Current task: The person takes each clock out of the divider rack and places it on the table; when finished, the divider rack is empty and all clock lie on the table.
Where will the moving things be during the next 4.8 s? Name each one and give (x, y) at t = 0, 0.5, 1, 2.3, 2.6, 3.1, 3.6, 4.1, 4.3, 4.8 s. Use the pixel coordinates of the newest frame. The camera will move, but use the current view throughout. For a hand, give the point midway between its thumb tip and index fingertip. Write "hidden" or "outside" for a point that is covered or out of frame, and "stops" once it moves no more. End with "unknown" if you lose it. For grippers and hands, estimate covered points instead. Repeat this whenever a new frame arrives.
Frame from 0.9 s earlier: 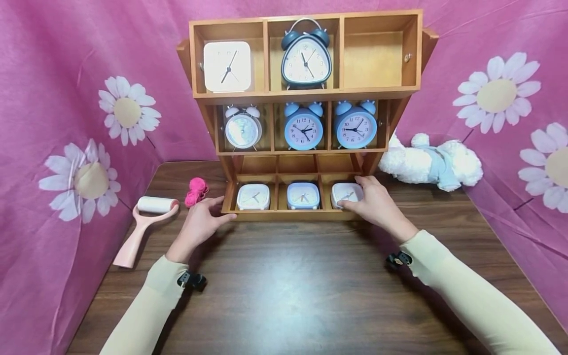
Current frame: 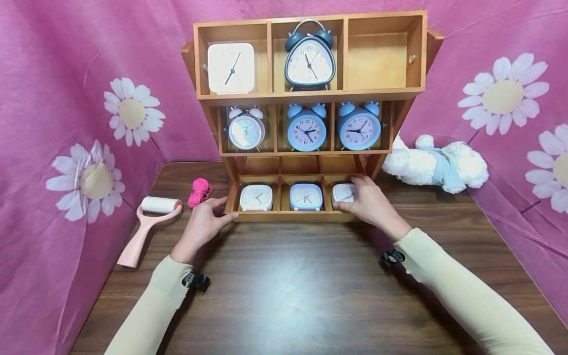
small white square alarm clock: (349, 196) (347, 196) (347, 196) (352, 188) (357, 187) (374, 193) (394, 197) (406, 206) stops
right hand: (350, 191) (347, 192) (346, 193) (356, 183) (361, 180) (379, 188) (400, 193) (414, 201) (412, 202) (409, 203)

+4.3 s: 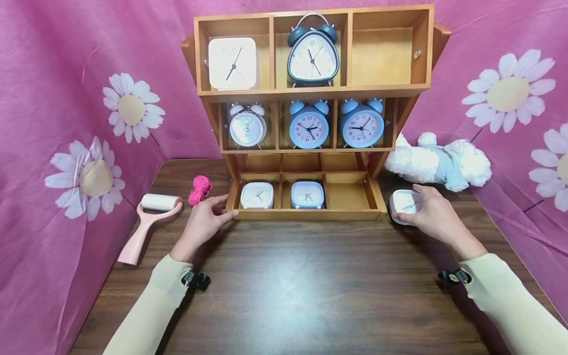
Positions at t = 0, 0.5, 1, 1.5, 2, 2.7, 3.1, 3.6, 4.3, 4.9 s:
right hand: (415, 201) (411, 201) (412, 200) (418, 199) (412, 193) (383, 196) (354, 196) (330, 193) (314, 191) (309, 190)

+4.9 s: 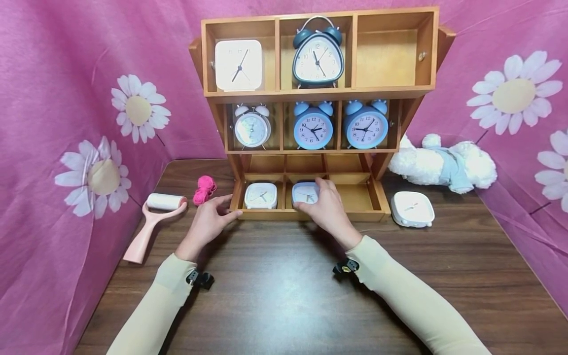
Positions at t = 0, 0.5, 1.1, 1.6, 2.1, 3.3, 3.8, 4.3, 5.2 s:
small blue square alarm clock: (308, 195) (307, 195) (305, 195) (306, 195) (308, 188) (351, 199) (390, 204) (440, 207) (465, 212)
right hand: (312, 191) (309, 191) (307, 191) (307, 191) (309, 186) (356, 195) (396, 198) (448, 199) (477, 203)

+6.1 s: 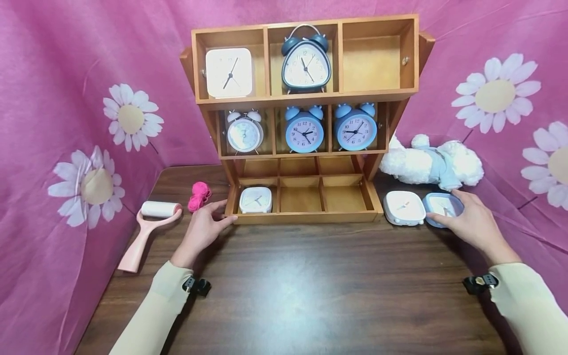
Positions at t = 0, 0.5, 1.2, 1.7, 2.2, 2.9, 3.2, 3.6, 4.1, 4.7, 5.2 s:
right hand: (453, 202) (454, 201) (457, 194) (419, 188) (390, 195) (350, 199) (325, 201) (301, 199) (273, 201) (263, 194) (255, 192)

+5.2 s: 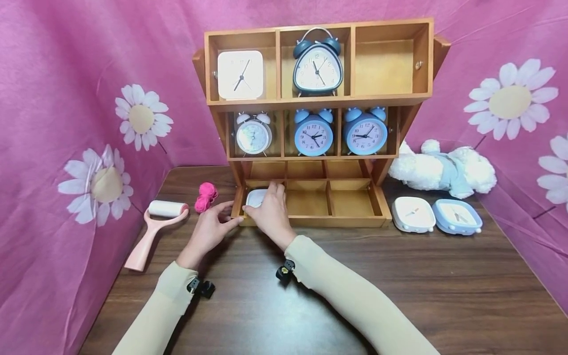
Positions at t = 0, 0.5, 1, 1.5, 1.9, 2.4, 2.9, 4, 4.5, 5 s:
small white square alarm clock: (261, 202) (261, 202) (260, 201) (259, 201) (259, 200) (258, 200) (259, 199) (255, 209) (255, 220) (255, 231)
right hand: (262, 194) (261, 198) (261, 200) (259, 199) (259, 200) (258, 198) (260, 199) (256, 207) (257, 218) (257, 229)

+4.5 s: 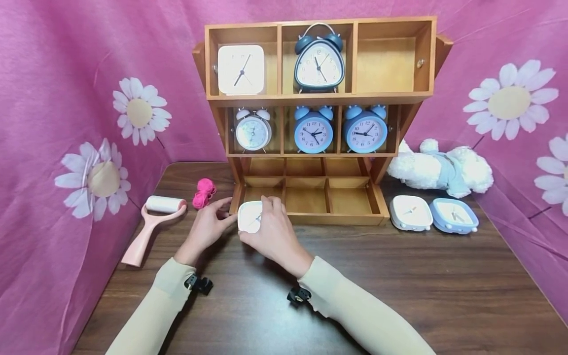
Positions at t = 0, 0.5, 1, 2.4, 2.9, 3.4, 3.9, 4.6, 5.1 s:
small white square alarm clock: (254, 217) (254, 228) (255, 233) (255, 235) stops
right hand: (256, 215) (256, 226) (257, 234) (256, 234) (258, 229) (276, 202) (319, 169) (367, 142) (377, 134)

